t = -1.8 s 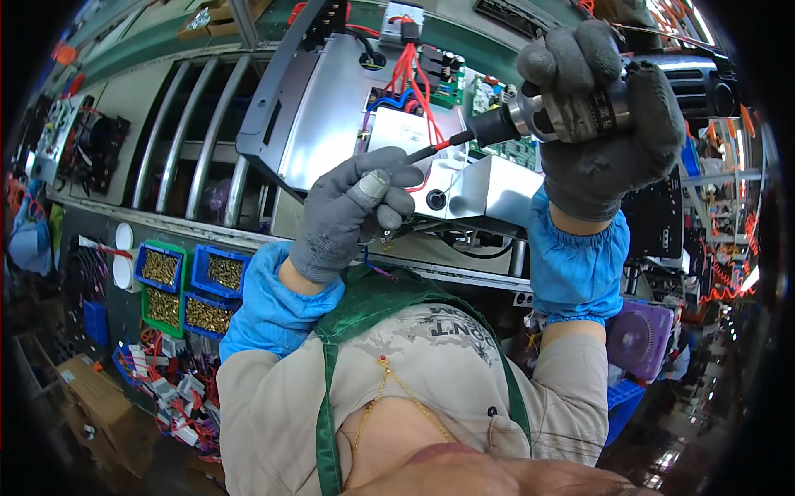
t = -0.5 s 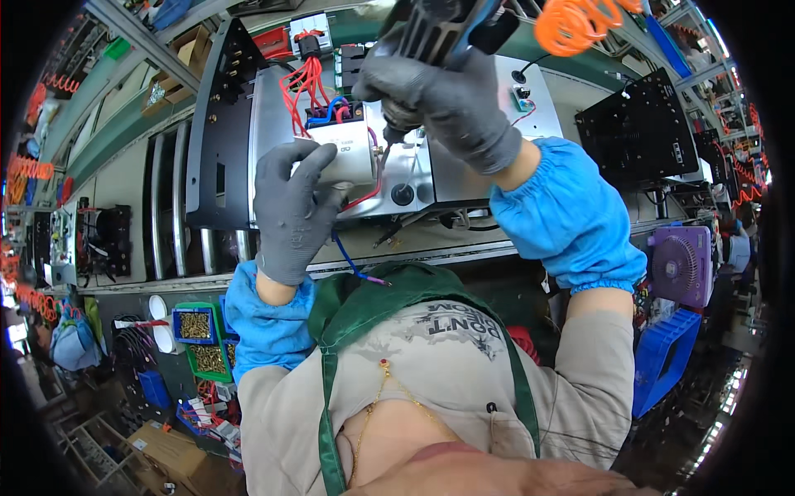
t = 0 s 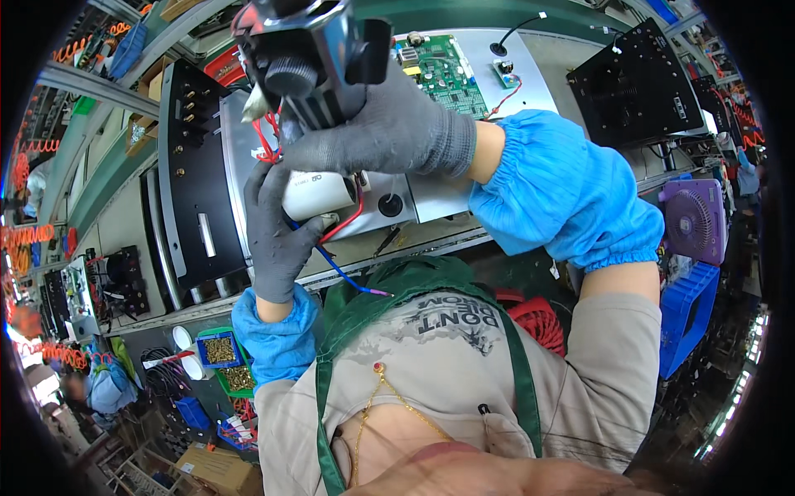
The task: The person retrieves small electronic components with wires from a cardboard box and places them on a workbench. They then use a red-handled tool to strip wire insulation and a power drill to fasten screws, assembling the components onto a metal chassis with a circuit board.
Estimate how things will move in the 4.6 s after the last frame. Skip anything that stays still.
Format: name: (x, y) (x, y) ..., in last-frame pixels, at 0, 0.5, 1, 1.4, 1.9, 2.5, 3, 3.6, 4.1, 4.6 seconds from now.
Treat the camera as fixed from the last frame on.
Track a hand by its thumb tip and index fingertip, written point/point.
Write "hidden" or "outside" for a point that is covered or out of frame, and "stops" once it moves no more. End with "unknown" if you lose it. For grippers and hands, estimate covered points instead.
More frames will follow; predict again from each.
pneumatic screwdriver: (311, 74) (331, 69) (296, 107) (304, 69) (251, 116) (270, 84) (286, 96) (329, 30) (318, 50) (304, 75)
left hand: (322, 223)/(288, 166) (325, 223)/(285, 166) (318, 231)/(272, 172) (378, 81)/outside (339, 109)/(224, 30) (369, 111)/(263, 14) (281, 158)/(258, 135) (288, 163)/(282, 130) (285, 171)/(282, 145) (286, 175)/(282, 153)
right hand: (295, 157)/(293, 125) (298, 154)/(298, 119) (300, 196)/(291, 139) (325, 196)/(276, 113) (303, 201)/(247, 100) (303, 207)/(265, 147) (299, 193)/(266, 132) (298, 117)/(292, 68) (303, 144)/(304, 107) (300, 166)/(273, 113)

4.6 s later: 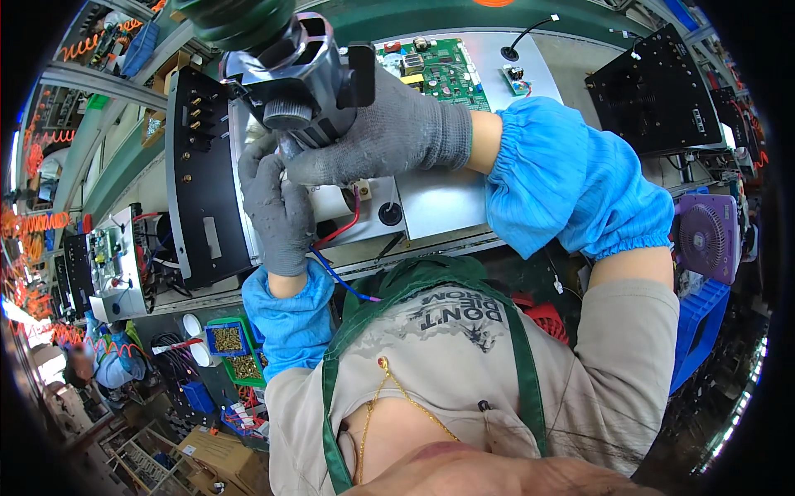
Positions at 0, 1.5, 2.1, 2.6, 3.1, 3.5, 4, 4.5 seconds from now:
pneumatic screwdriver: (301, 89) (325, 100) (298, 118) (322, 49) (322, 42) (348, 59) (250, 128) (235, 188)
gray circuit breaker with red wires: (263, 56) (263, 56) (263, 56) (263, 56) (258, 48) (201, 133) (216, 209) (233, 227)
left hand: (292, 179)/(289, 157) (277, 188)/(286, 167) (276, 192)/(271, 157) (210, 78)/(209, 71) (256, 47)/(233, 38) (207, 175)/(159, 122) (191, 263)/(188, 180) (292, 243)/(241, 209)
right hand: (296, 178)/(273, 125) (294, 217)/(269, 154) (299, 236)/(269, 191) (301, 136)/(295, 100) (300, 132)/(297, 98) (319, 162)/(282, 96) (278, 222)/(223, 159) (273, 267)/(202, 188)

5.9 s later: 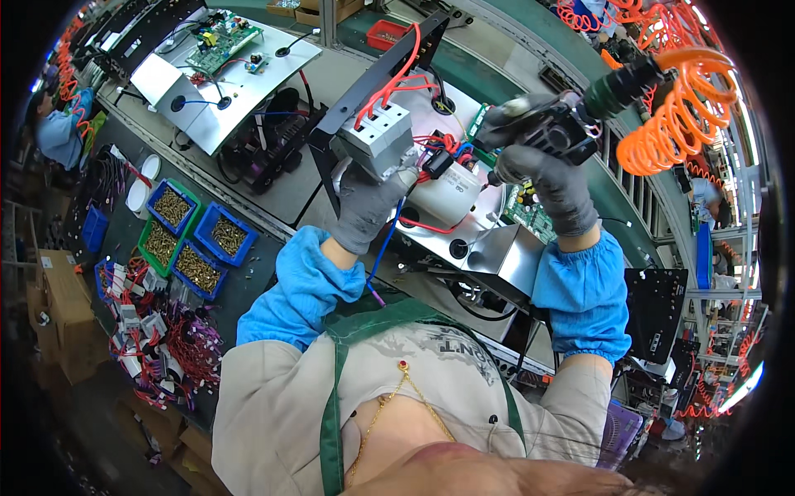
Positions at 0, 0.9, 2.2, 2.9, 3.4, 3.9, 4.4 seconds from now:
pneumatic screwdriver: (562, 130) (448, 125) (442, 118) (463, 143) (478, 120) (462, 122) (458, 115)
gray circuit breaker with red wires: (378, 139) (406, 147) (347, 130) stops
left hand: (415, 175)/(407, 156) (422, 184)/(424, 175) (411, 214)/(420, 191) (368, 145)/(375, 145) (191, 207)/(190, 201) (188, 206)/(189, 207) (179, 204)/(179, 203)
right hand: (511, 149)/(514, 103) (429, 166)/(425, 110) (418, 155)/(428, 96) (439, 154)/(456, 102) (458, 155)/(475, 106) (435, 163)/(440, 111) (437, 156)/(432, 96)

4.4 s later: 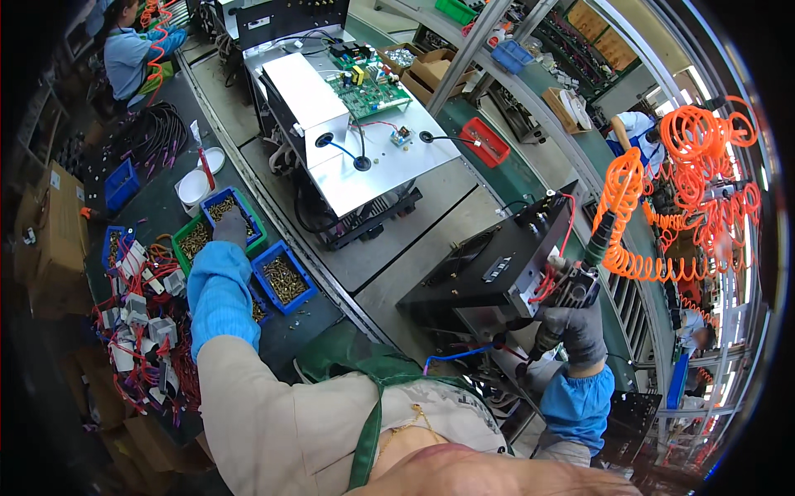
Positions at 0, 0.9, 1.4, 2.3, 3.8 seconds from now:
pneumatic screwdriver: (574, 291) (682, 255) (672, 261) (619, 190) (458, 160)
gray circuit breaker with red wires: (497, 268) (497, 268) (497, 268) (497, 268) (485, 257)
small brass screw: hidden (489, 217) (497, 225) (474, 185) (469, 221)
left hand: (234, 219)/(234, 217) (469, 210)/(481, 197) (482, 223)/(492, 210) (463, 284)/(506, 303) (485, 290)/(517, 286)
right hand: (553, 318)/(557, 264) (722, 270)/(735, 254) (709, 273)/(719, 249) (671, 193)/(668, 169) (428, 130)/(431, 134)

